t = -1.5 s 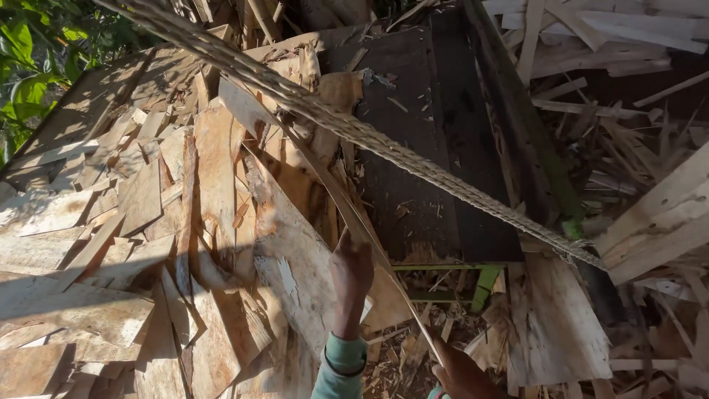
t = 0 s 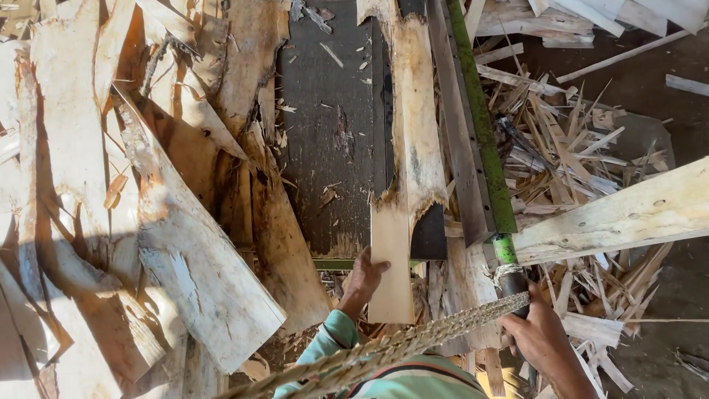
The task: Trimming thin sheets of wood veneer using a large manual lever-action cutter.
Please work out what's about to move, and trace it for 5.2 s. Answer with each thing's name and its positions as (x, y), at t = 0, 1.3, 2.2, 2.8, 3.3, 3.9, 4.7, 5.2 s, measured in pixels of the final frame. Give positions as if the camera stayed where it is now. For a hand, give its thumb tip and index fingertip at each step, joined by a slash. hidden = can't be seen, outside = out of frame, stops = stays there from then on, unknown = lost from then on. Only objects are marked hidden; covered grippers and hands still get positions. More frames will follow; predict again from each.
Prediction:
long veneer sheet with a grey stain: (412, 139) (396, 158) (396, 152) (376, 160) (318, 196) (273, 195) (295, 186) (272, 220)
green cutter lever with blade and black handle: (483, 139) (487, 147) (497, 144) (504, 148) (494, 157) (497, 160) (502, 166) (503, 161)
left hand: (389, 262)/(380, 244) (349, 277)/(342, 256) (413, 210)/(395, 195) (335, 164)/(342, 154) (282, 229)/(281, 217) (217, 265)/(222, 240) (276, 194)/(263, 187) (258, 204)/(257, 192)
right hand: (498, 315)/(509, 290) (501, 315)/(512, 293) (503, 316)/(524, 293) (494, 315)/(511, 296) (496, 317)/(511, 306) (498, 317)/(512, 300) (504, 321)/(518, 305) (509, 323)/(522, 294)

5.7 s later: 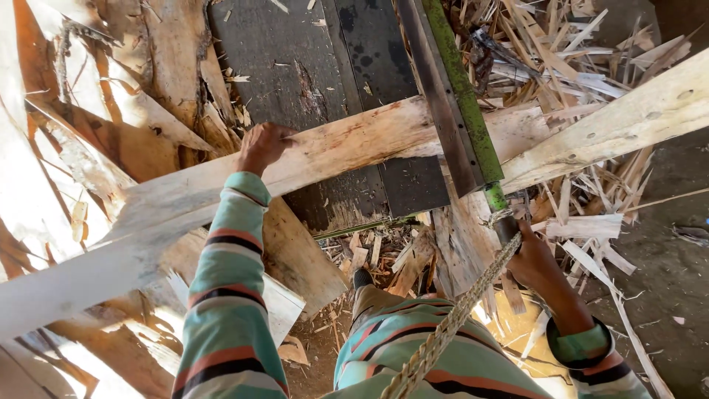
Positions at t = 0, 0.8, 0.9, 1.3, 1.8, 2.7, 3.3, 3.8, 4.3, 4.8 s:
long veneer sheet with a grey stain: (282, 166) (282, 150) (281, 145) (209, 84) (181, 45) (301, 170) (302, 168) (270, 129) (357, 165) (373, 110)
green cutter lever with blade and black handle: (465, 100) (456, 91) (463, 90) (458, 88) (468, 86) (459, 104) (453, 102) (454, 93) (447, 94) (446, 82)
left hand: (298, 142)/(299, 134) (300, 126)/(296, 117) (292, 121)/(290, 115) outside outside (301, 184)/(275, 195) (303, 181)/(279, 194) (277, 151)/(250, 145) (365, 259)/(351, 246) (385, 199)/(372, 184)
right hand: (505, 253)/(514, 224) (486, 252)/(500, 234) (491, 251)/(507, 232) (503, 250)/(508, 228) (500, 250)/(500, 232) (495, 242)/(507, 222) (496, 250)/(509, 220) (505, 250)/(506, 220) (496, 249)/(502, 223) (501, 240)/(505, 218)

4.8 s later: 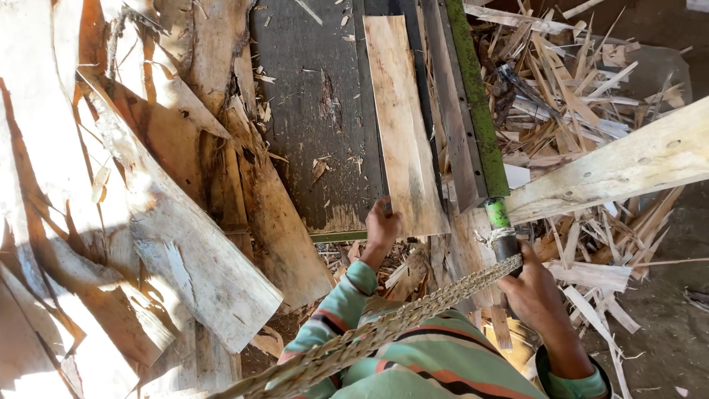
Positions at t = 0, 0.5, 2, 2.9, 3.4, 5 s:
long veneer sheet with a grey stain: (403, 127) (417, 107) (371, 123) (189, 217) hidden hidden
green cutter lever with blade and black handle: (479, 111) (473, 110) (471, 114) (459, 218) (502, 105) (546, 74)
pale rectangular veneer offcut: (516, 176) (516, 176) (516, 176) (516, 176) (516, 176) (517, 125)
left hand: (397, 215)/(388, 197) (408, 182)/(398, 166) (376, 211)/(368, 197) (267, 296)/(245, 286) (371, 242)/(365, 224) unknown
right hand: (505, 278)/(513, 256) (495, 264)/(507, 239) (486, 274)/(495, 253) unknown

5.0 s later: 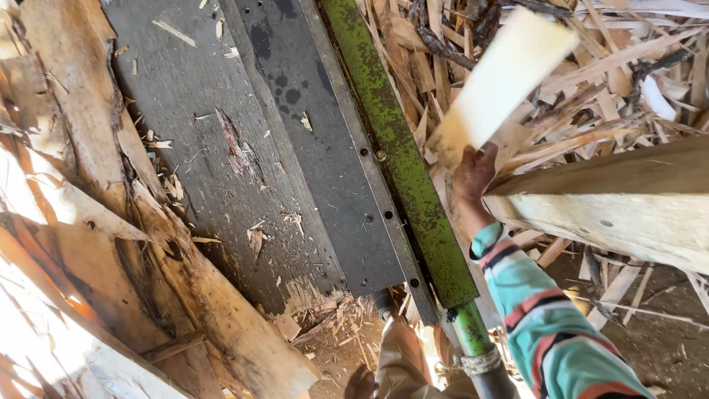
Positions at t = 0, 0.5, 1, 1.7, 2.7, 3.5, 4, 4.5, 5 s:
pale rectangular veneer offcut: (504, 86) (401, 85) (175, 313) (252, 340) (265, 342) (294, 306) hidden hidden hidden
short jagged tan veneer offcut: hidden (501, 211) (501, 211) (473, 167) outside (198, 174) stops
wide streaked veneer scrap: (442, 349) (442, 349) (442, 349) (442, 349) (442, 349) (442, 349) (442, 349) (549, 332) (580, 332)
right hand: (471, 146)/(478, 145) (527, 157)/(532, 124) (477, 212)/(489, 190) (483, 211)/(485, 202) (269, 326)/(259, 266) (502, 291)/(459, 274) (501, 303)/(519, 294) (531, 304)/(568, 287) (531, 293)/(539, 294)

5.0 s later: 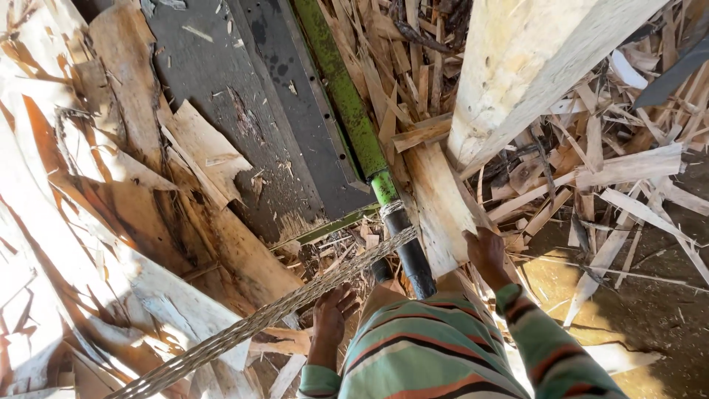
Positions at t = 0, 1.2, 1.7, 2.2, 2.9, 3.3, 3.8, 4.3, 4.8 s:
wide streaked veneer scrap: (441, 205) (328, 100) hidden hidden hidden hidden hidden hidden hidden
bunch of large veneer sheets: (150, 288) (150, 288) (150, 288) (150, 288) (150, 288) (150, 288) (150, 288) (137, 288) (134, 269)
left hand: (338, 288)/(344, 284) (348, 297)/(350, 286) (250, 318)/(233, 314) (245, 329)/(216, 323) outside outside outside outside outside/(121, 393)
right hand: (465, 232)/(474, 235) (401, 171)/(415, 144) (346, 266)/(348, 257) (229, 296)/(236, 284) (151, 340)/(143, 312) (129, 369)/(134, 338) (148, 333)/(154, 301) (146, 329)/(149, 320) (162, 306)/(167, 298)

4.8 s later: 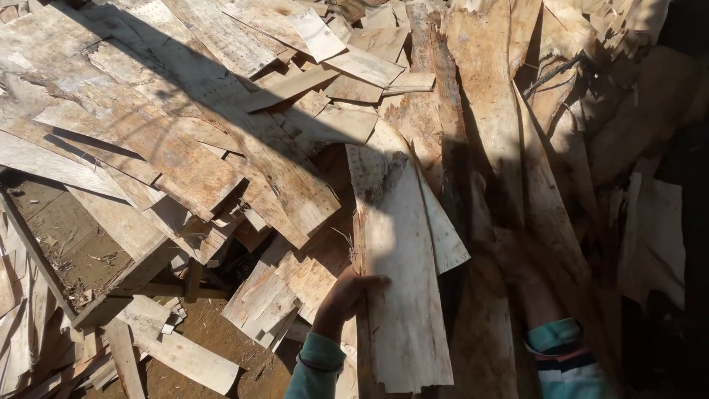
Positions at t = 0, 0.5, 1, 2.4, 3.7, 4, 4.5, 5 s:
broad pale veneer sheet with a dark end: (399, 272) (512, 274) (482, 288) (587, 298) (439, 199) stops
long narrow bark-edged veneer strip: (452, 144) hidden hidden hidden outside outside outside (640, 208)
bunch of large veneer sheets: (532, 222) (607, 222) (578, 173) (658, 319) (653, 333) (620, 341) (580, 299) (643, 297)
left hand: (382, 278)/(385, 271) (467, 288)/(432, 293) (452, 274)/(453, 276) (516, 310)/(524, 288) (493, 347)/(487, 299) (513, 390)/(522, 358) (448, 308)/(443, 282) (436, 281)/(415, 252)
right hand: (468, 252)/(466, 244) (613, 273)/(617, 234) (572, 292)/(580, 275) (679, 387)/(667, 370) (679, 386)/outside (622, 395)/(641, 389) (592, 374)/(607, 364) (580, 360)/(600, 347)

